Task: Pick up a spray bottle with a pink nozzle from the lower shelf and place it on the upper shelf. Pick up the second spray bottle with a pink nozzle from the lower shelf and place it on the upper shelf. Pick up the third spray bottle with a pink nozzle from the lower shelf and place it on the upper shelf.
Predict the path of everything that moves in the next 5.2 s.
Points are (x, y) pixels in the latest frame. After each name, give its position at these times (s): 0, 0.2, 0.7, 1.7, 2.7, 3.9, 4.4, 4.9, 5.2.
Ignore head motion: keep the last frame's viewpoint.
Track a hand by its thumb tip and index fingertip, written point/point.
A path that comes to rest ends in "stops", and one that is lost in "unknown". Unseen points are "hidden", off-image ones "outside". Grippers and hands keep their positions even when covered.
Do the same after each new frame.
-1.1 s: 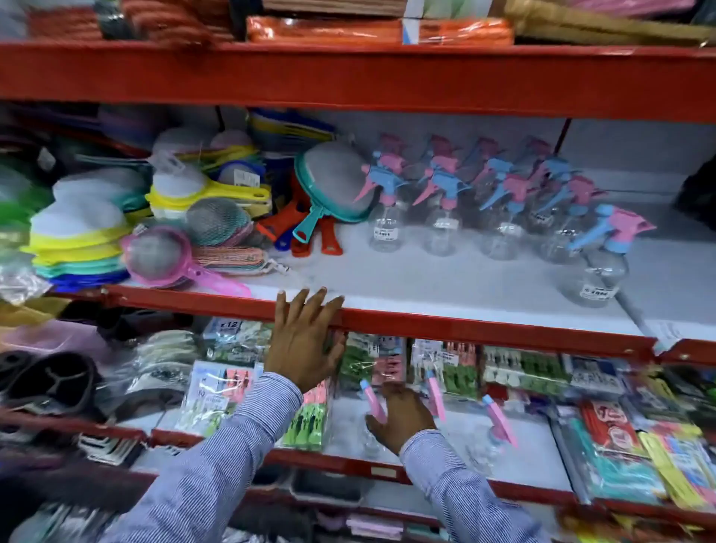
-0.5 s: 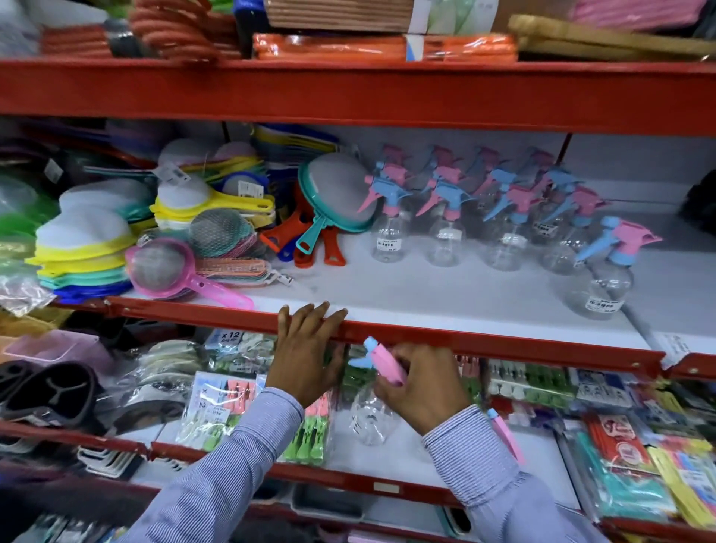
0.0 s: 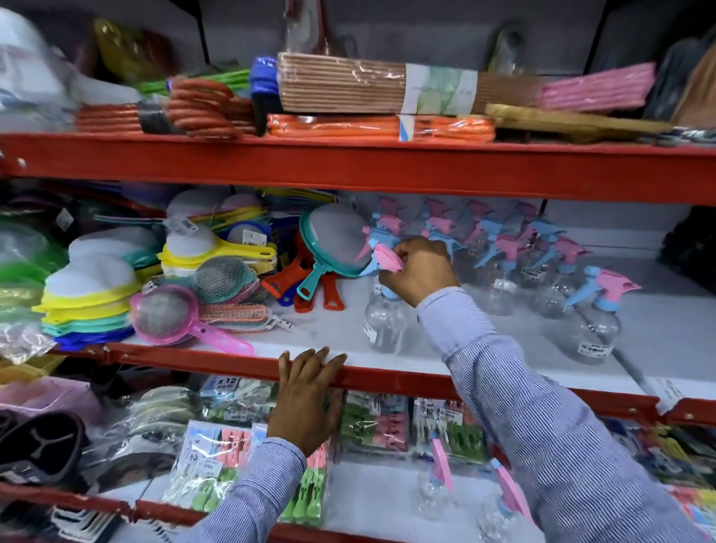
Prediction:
clear spray bottle with pink nozzle: (436, 481) (436, 481) (436, 481) (436, 481) (492, 332) (449, 306) stops
left hand: (338, 399)/(342, 360) (336, 397)/(343, 357) (337, 397)/(344, 357) (400, 396)/(388, 360) (402, 399)/(389, 364) (401, 401)/(389, 364) (415, 403)/(399, 362) (459, 407)/(449, 364) (460, 409)/(449, 366)
right hand: (386, 274)/(389, 266) (380, 277)/(381, 268) (369, 293)/(395, 276) (455, 444)/(462, 438) (492, 333)/(503, 326) (446, 292)/(472, 269) (469, 313)/(489, 286) (496, 510)/(513, 484) (502, 500)/(513, 482)

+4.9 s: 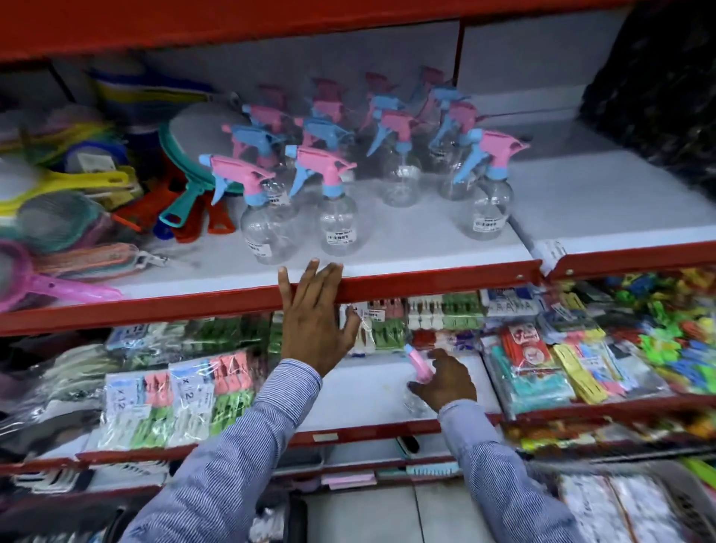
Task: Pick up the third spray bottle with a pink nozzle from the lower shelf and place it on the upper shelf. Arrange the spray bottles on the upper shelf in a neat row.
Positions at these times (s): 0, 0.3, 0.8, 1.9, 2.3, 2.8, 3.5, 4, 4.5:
clear spray bottle with pink nozzle: (420, 383) (418, 373) (424, 235) (409, 197) (413, 196) stops
left hand: (352, 308)/(338, 267) (352, 310)/(339, 269) (353, 312)/(339, 273) (353, 315)/(341, 273) (374, 291)/(361, 260) (411, 238)/(401, 219) (400, 232)/(388, 209) (336, 243)/(323, 222) (300, 239)/(296, 222)
right hand: (408, 387)/(426, 362) (412, 378)/(423, 361) (415, 234)/(438, 224) (405, 187)/(430, 158) (427, 205)/(446, 179) (426, 233)/(433, 213) (439, 220)/(445, 208) (354, 237)/(361, 214) (357, 226)/(353, 214)

